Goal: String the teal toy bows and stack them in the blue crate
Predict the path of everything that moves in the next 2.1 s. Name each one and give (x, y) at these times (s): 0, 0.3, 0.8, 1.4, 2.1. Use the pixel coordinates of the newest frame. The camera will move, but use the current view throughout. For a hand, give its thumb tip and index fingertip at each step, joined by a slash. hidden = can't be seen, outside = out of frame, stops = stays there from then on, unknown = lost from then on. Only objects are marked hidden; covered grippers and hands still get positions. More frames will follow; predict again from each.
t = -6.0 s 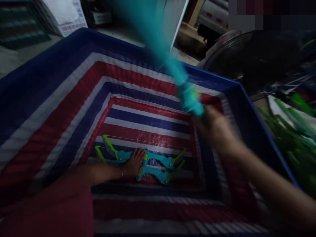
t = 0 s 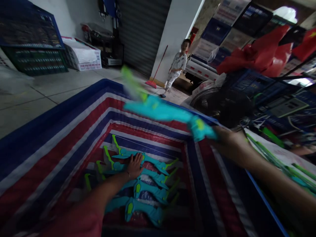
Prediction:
teal toy bow with green tips: (198, 127) (151, 143) (145, 148) (146, 146) (149, 144)
right hand: (206, 139)/(207, 137) (160, 149)/(161, 146) (155, 153)/(154, 146) (157, 151)/(155, 147) (163, 149)/(158, 147)

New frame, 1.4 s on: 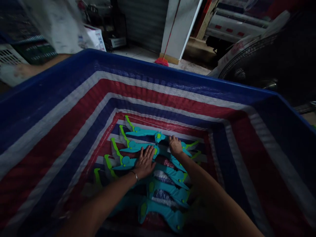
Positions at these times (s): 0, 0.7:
right hand: (172, 143)/(169, 137) (180, 140)/(174, 138)

